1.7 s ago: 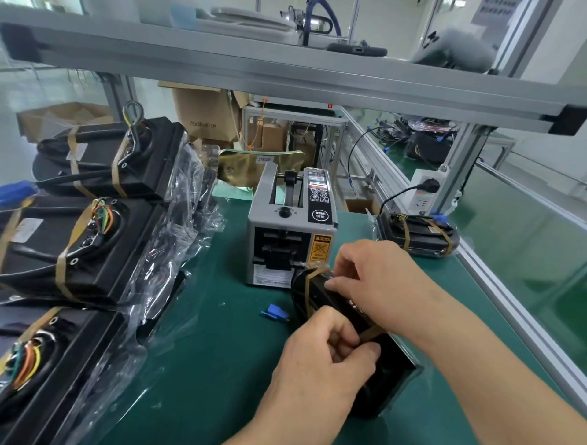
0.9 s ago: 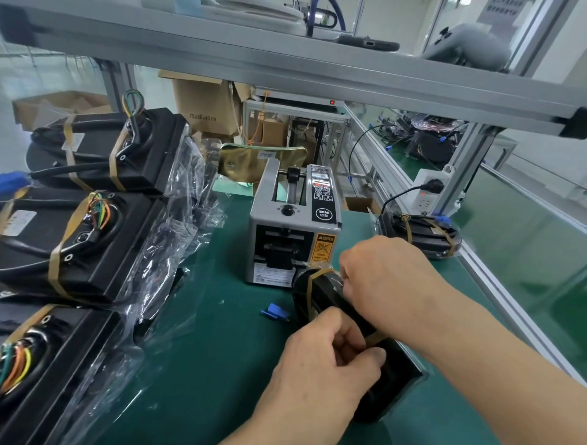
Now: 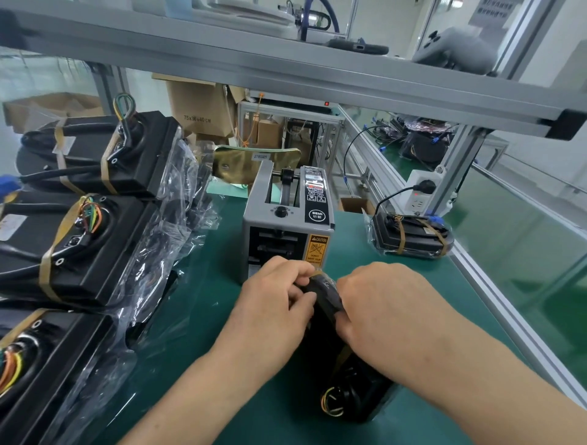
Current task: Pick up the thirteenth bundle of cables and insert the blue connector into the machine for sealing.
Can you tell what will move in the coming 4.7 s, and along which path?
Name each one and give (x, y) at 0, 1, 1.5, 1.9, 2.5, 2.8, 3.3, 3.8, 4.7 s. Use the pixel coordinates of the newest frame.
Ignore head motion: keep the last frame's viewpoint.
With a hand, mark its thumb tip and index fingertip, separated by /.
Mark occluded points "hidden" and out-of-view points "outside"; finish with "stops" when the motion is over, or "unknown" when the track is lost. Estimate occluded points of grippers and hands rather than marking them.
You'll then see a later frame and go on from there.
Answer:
black module with taped cable and blue connector: (344, 347) (349, 344) (356, 346) (340, 347) (338, 346) (342, 346) (340, 350) (338, 351) (329, 346)
left hand: (311, 293)/(325, 271) (321, 274)/(325, 259) (328, 278)/(334, 266) (290, 260)/(293, 264) (280, 244)/(280, 247) (273, 244)/(270, 249) (320, 279)/(315, 288) (325, 279)/(315, 290) (325, 267)/(315, 277)
right hand: (331, 301)/(351, 308) (336, 272)/(338, 275) (340, 262)/(340, 274) (336, 271)/(334, 283) (335, 278)/(334, 287) (340, 278)/(335, 286) (341, 278)/(337, 284) (338, 276)/(335, 284) (345, 278)/(338, 284)

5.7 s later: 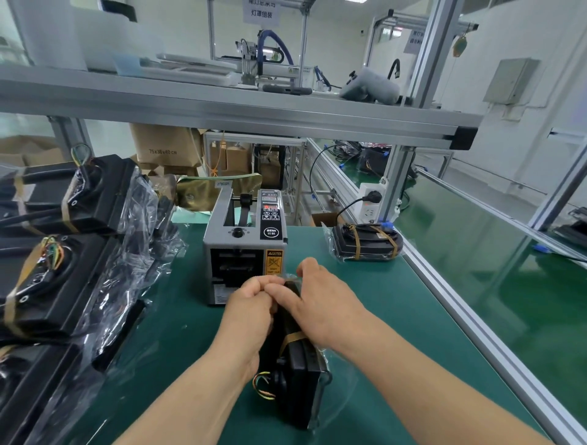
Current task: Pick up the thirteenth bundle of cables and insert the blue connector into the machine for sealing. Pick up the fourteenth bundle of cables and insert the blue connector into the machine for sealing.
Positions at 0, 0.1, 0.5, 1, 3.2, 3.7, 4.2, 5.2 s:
black module with taped cable and blue connector: (295, 353) (299, 354) (318, 359) (192, 367) hidden (194, 356) (167, 402) (195, 405)
black module with taped cable and blue connector: (366, 241) (366, 241) (366, 241) (366, 241) (366, 241) (372, 268) (383, 310) (295, 340)
left hand: (266, 301)/(288, 283) (266, 311)/(291, 282) (281, 331)/(289, 298) (209, 227)/(191, 177) unknown
right hand: (265, 282)/(298, 278) (263, 294)/(301, 287) (300, 298)/(307, 307) (238, 202)/(199, 178) unknown

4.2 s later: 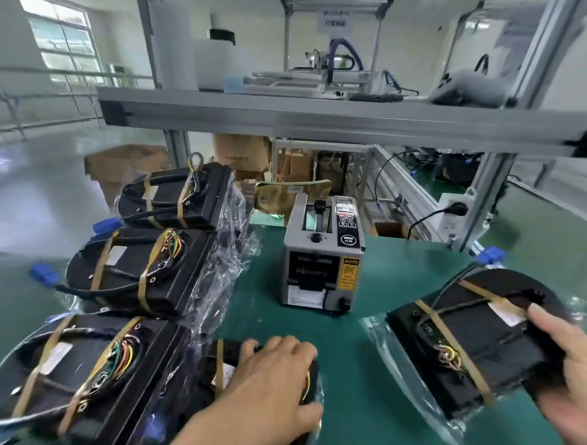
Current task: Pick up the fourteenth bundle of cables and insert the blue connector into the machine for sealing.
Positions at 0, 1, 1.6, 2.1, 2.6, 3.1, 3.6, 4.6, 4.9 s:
black module with taped cable and blue connector: (255, 390) (290, 399) stops
black module with taped cable and blue connector: (477, 338) (383, 355) (406, 343) (388, 332) (385, 334) (386, 336) (388, 340) stops
left hand: (321, 401)/(317, 350) (359, 286)/(369, 282) (297, 258)/(307, 261) (310, 273)/(312, 275) (312, 269)/(312, 268) (372, 280)/(355, 299) (392, 280)/(385, 290) (391, 285)/(384, 291) (389, 285)/(380, 285)
right hand: (519, 302)/(494, 284) (379, 356)/(381, 305) (398, 337)/(410, 307) (427, 303)/(407, 283) (416, 302)/(405, 285) (428, 296)/(393, 289) (425, 294)/(388, 296) (425, 300)/(388, 294) (425, 300)/(388, 292)

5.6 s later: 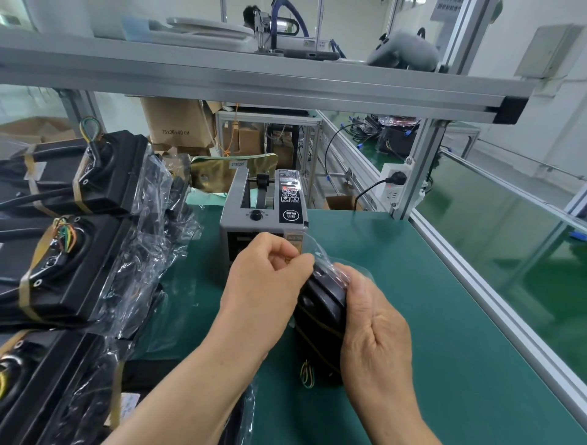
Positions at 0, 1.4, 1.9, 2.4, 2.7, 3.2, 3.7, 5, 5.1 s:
black module with taped cable and blue connector: (324, 321) (340, 338) (328, 335) (327, 335) (332, 336) (329, 352) stops
left hand: (310, 255)/(301, 254) (335, 355)/(340, 289) (252, 250)/(254, 258) (254, 248)/(251, 249) (312, 279)/(304, 298) (338, 307)/(336, 320) (334, 322)/(330, 334) (332, 322)/(323, 328) (332, 323)/(324, 327)
right hand: (357, 277)/(322, 268) (366, 360)/(354, 318) (336, 362)/(357, 340) (326, 380)/(350, 339) (336, 368)/(354, 336) (363, 350)/(340, 338) (372, 341)/(346, 335) stops

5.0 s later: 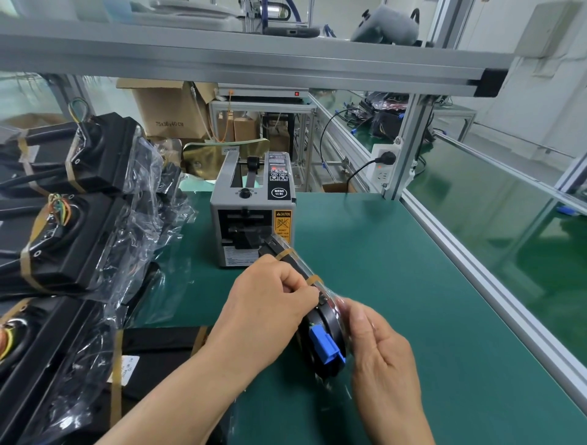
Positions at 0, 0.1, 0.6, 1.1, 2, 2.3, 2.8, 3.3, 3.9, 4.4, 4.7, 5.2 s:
black module with taped cable and blue connector: (314, 310) (313, 310) (314, 310) (311, 310) (309, 306) (311, 307) (306, 306) (301, 304) stops
left hand: (316, 286)/(307, 291) (316, 287)/(308, 290) (314, 287)/(305, 295) (316, 286)/(305, 293) (338, 302)/(308, 274) (324, 288)/(302, 286) (311, 283)/(306, 291) (257, 239)/(260, 240) (274, 234)/(271, 238) (270, 235)/(272, 233) (267, 240)/(270, 237) (268, 232)/(274, 237)
right hand: (350, 303)/(322, 296) (351, 303)/(323, 296) (350, 301)/(322, 297) (349, 302)/(321, 297) (325, 321)/(323, 302) (326, 322)/(322, 304) (324, 321)/(319, 307) (326, 322)/(324, 304) (324, 326)/(323, 303) (332, 330)/(325, 299) (324, 319)/(324, 295) (333, 331)/(326, 298)

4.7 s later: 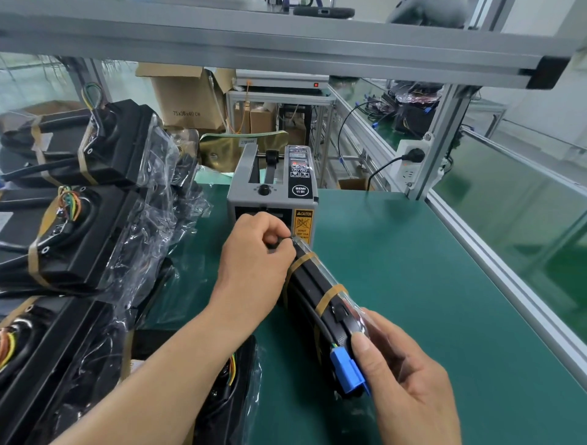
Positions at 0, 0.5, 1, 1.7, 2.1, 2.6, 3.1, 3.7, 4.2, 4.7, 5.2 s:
black module with taped cable and blue connector: (323, 314) (324, 314) (323, 312) (329, 310) (330, 311) (340, 314) (344, 316) (338, 319) (341, 319) stops
left hand: (286, 242)/(291, 239) (288, 234)/(295, 239) (286, 248)/(301, 240) (297, 257)/(311, 241) (336, 313)/(336, 318) (329, 316)/(315, 335) (323, 316)/(323, 335) (326, 313)/(330, 328) (317, 301)/(322, 316) (313, 317)/(317, 331) (325, 319)/(331, 337)
right hand: (351, 338)/(350, 309) (361, 353)/(352, 312) (360, 350)/(351, 315) (363, 342)/(354, 311) (351, 337)/(353, 312) (352, 334)/(353, 313) (353, 333)/(350, 315) (348, 339)/(349, 317) (348, 337)/(349, 316) (347, 339)/(347, 316) (357, 346)/(349, 317)

